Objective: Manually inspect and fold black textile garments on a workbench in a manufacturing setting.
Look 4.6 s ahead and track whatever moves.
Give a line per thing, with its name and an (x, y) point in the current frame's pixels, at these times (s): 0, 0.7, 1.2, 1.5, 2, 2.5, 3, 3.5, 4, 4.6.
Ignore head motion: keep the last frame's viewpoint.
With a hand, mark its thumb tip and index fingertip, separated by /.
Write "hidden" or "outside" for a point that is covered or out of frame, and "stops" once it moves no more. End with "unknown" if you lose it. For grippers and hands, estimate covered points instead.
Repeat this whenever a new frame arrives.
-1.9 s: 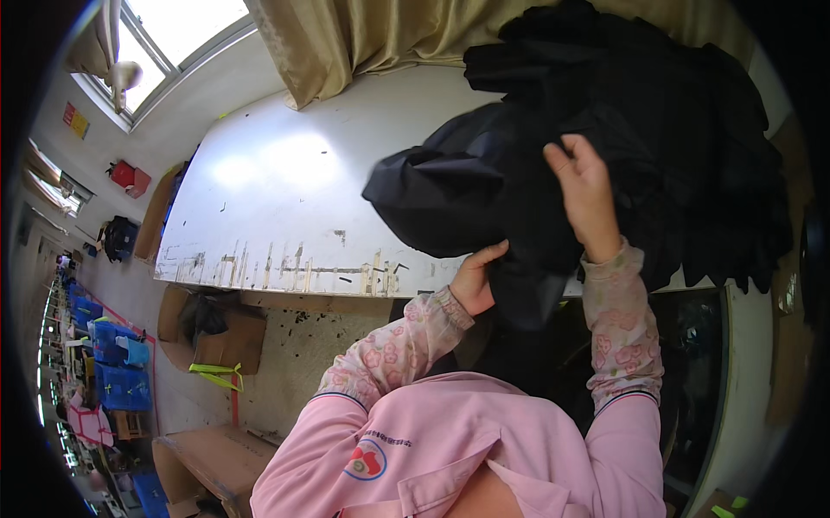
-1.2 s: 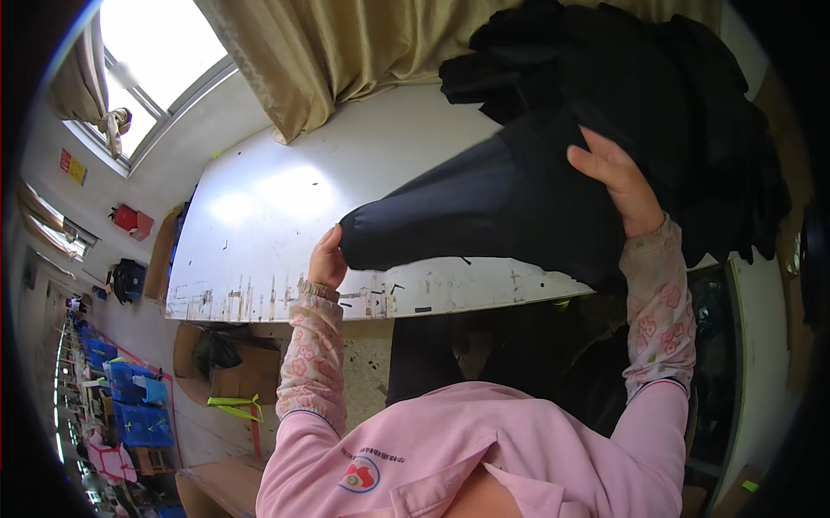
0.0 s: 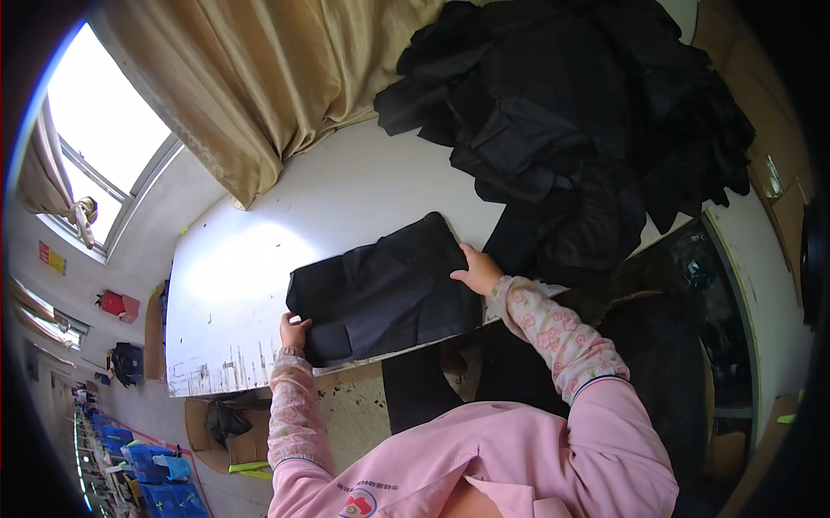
black fabric piece: (383, 287) (360, 290) stops
black fabric piece: hidden (575, 98) (560, 140) (488, 207) (453, 233) (524, 260) (514, 300) (487, 301) (519, 182) (381, 258)
left hand: (310, 320)/(294, 311) (445, 337)/(434, 299) (445, 291)/(438, 260) (451, 221)/(461, 218) (429, 242)/(439, 236) (483, 321)/(508, 311) (475, 318)/(487, 310) (494, 346)/(509, 342) (433, 279)/(433, 267) (447, 265)/(470, 258)
right hand: (454, 276)/(462, 246) (627, 125)/(650, 131) (529, 215)/(538, 205) (475, 300)/(476, 284) (508, 216)/(521, 192) (568, 152)/(564, 142) (503, 280)/(507, 256) (462, 286)/(440, 292) (530, 98)/(549, 109) (182, 181)/(211, 116)

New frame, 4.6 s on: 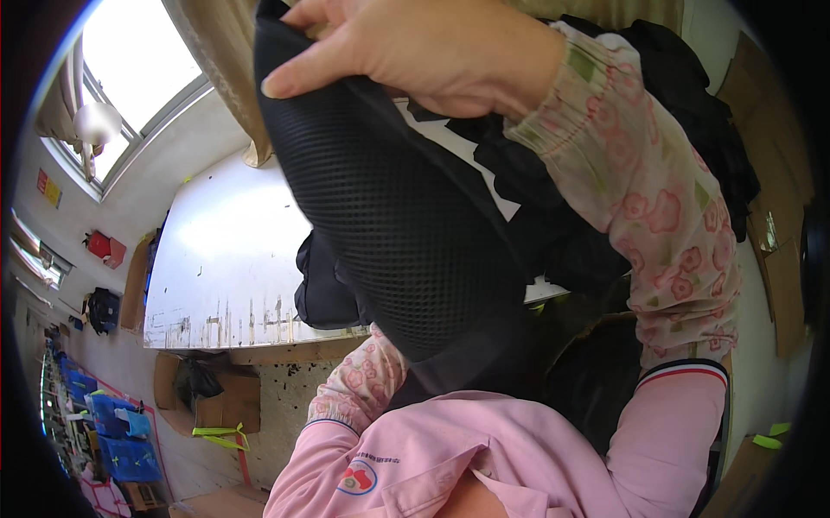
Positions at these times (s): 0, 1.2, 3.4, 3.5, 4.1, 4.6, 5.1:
black fabric piece: (402, 227) (399, 253) stops
black fabric piece: hidden (579, 107) (511, 276) (505, 267) (509, 239) (515, 271) (538, 262)
left hand: (452, 249)/(474, 246) (410, 240)/(412, 236) (502, 215)/(514, 207) (497, 213)/(509, 204) (490, 229)/(496, 211) (480, 229)/(489, 204) (487, 207)/(501, 179)
right hand: (269, 73)/(288, 36) (571, 155)/(572, 148) (506, 190)/(502, 173) (510, 189)/(507, 170) (591, 163)/(585, 158) (587, 213)/(603, 171) (555, 209)/(570, 180)

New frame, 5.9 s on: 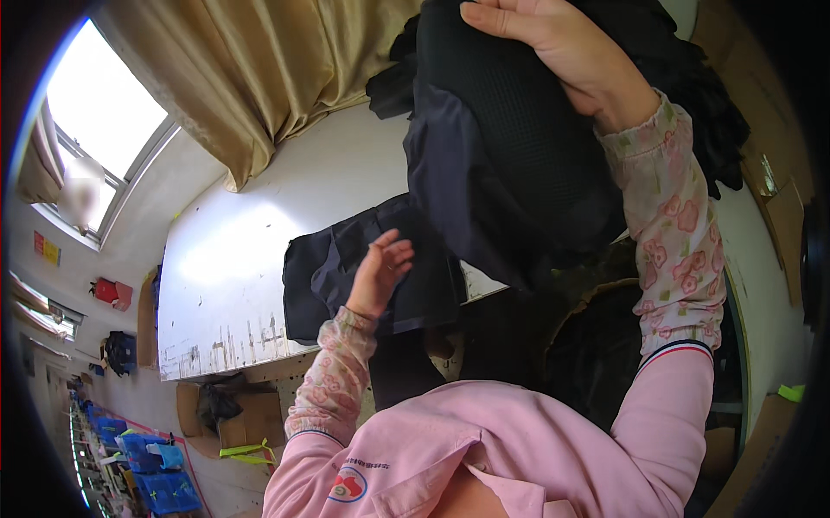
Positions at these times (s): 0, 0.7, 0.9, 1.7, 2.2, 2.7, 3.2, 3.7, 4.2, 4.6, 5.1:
black fabric piece: (506, 155) (399, 205) (415, 219) (356, 172) (301, 144) (344, 166) (348, 185) (270, 226) (380, 271) (352, 269) (352, 269)
black fabric piece: hidden hidden hidden hidden hidden hidden hidden hidden (588, 194) (588, 194) (584, 217)
left hand: (374, 241)/(401, 233) (312, 286)/(326, 273) (242, 259)/(283, 212) (440, 293)/(387, 226) (342, 221)/(295, 206) (265, 220)/(271, 221) (294, 275)/(306, 285) (339, 258)/(364, 247) (308, 298)/(297, 291) (329, 269)/(320, 259) (462, 262)/(463, 255)
right hand: (468, 16)/(459, 27) (469, 174)/(473, 160) (514, 171)/(514, 164) (283, 71)/(321, 37) (275, 64)/(317, 34) (362, 42)/(376, 34) (330, 38)/(329, 34) (208, 104)/(215, 85) (499, 198)/(502, 187) (545, 181)/(560, 180) (592, 209)/(605, 198)

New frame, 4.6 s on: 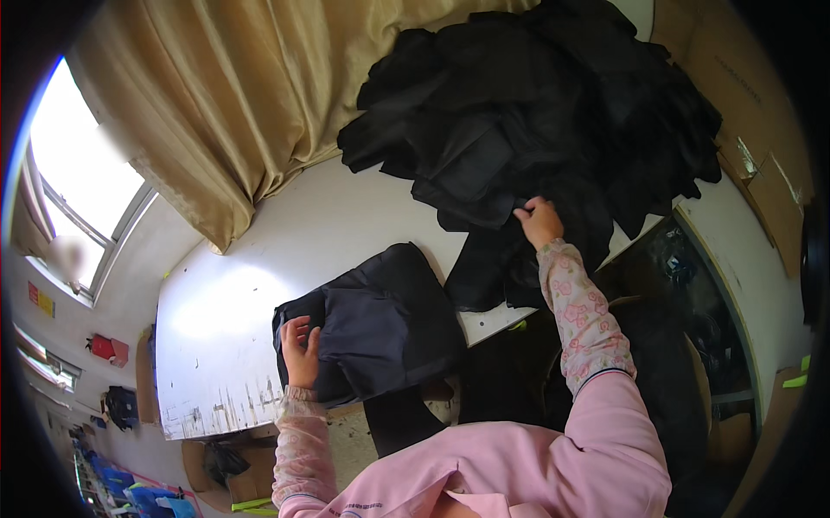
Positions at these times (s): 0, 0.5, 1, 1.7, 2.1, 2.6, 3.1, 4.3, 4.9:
black fabric piece: (571, 223) (560, 250) (462, 300) (423, 424) (424, 430) (454, 375) (369, 411) (377, 446) (272, 354)
left hand: (315, 334)/(305, 325) (443, 316)/(443, 308) (375, 237)/(423, 241) (483, 297)/(470, 250) (449, 277)/(452, 254) (447, 356)/(472, 323) (436, 293)/(448, 269) (395, 285)/(399, 279) (401, 339)/(423, 311)
right hand: (518, 217)/(533, 213) (569, 235)/(581, 222) (474, 363)/(465, 367) (497, 299)/(492, 268) (531, 262)/(530, 242) (510, 264)/(503, 262) (479, 289)/(479, 272) (506, 297)/(502, 282) (515, 65)/(468, 88)

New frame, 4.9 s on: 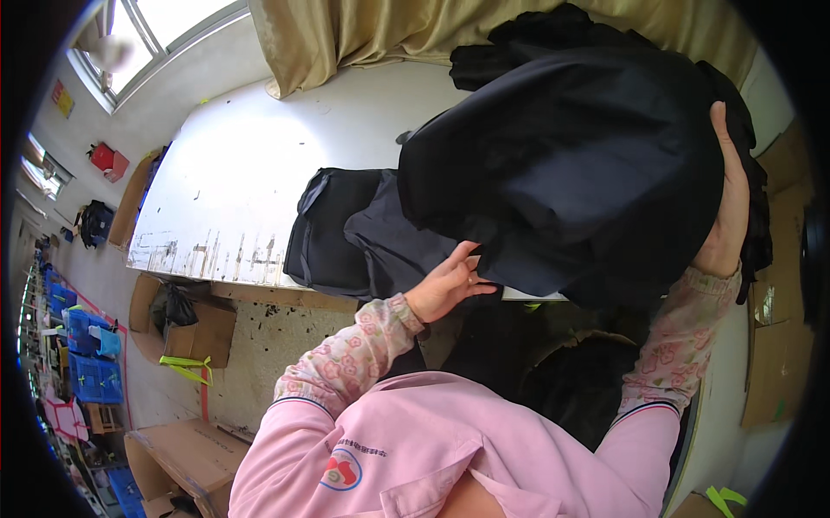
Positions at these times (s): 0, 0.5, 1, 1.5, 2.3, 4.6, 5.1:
black fabric piece: (564, 175) (504, 179) (490, 222) (582, 173) (391, 136) (282, 252) (282, 252)
black fabric piece: hidden hidden hidden hidden hidden (438, 177) (454, 114)
left hand: (463, 258)/(489, 243) (478, 190)/(513, 181) (365, 162)/(414, 158) (397, 161)/(410, 173) (389, 247)/(391, 254) (334, 228)/(341, 233) (270, 182)/(280, 172)
right hand: (726, 121)/(693, 106) (548, 217)/(554, 213) (614, 193)/(613, 197) (695, 103)/(668, 87) outside (582, 73)/(569, 45) (577, 92)/(575, 55)

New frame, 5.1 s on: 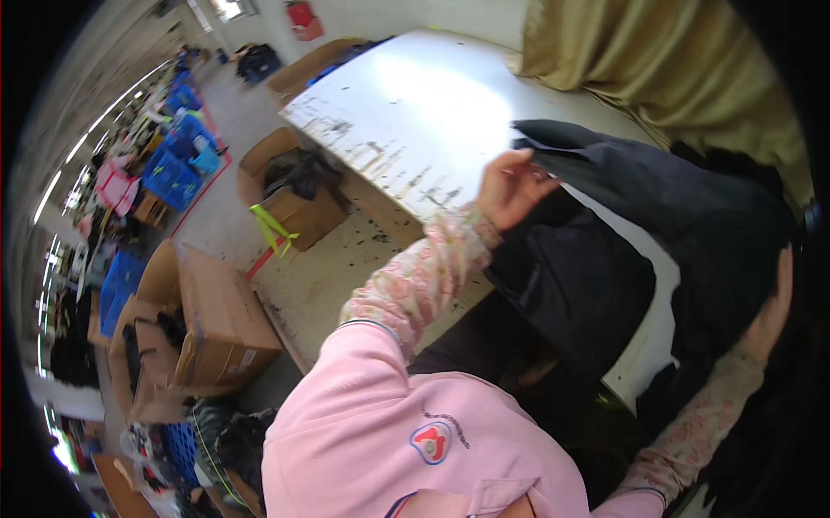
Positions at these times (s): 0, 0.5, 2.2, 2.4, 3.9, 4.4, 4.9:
black fabric piece: (694, 227) (577, 270) (567, 244) stops
black fabric piece: hidden hidden (681, 390) (688, 386) (644, 407) (601, 418) (630, 438)
left hand: (534, 154)/(550, 154) (491, 208)/(501, 235) (699, 334)/(700, 328) (699, 337)/(701, 328) (717, 356)/(740, 333) (673, 447)/(672, 436) (743, 384)/(725, 399)
right hand: (770, 286)/(783, 256) (628, 342)/(640, 330) (682, 396)/(690, 393) (709, 399)/(715, 401) (716, 410)/(727, 387) unknown

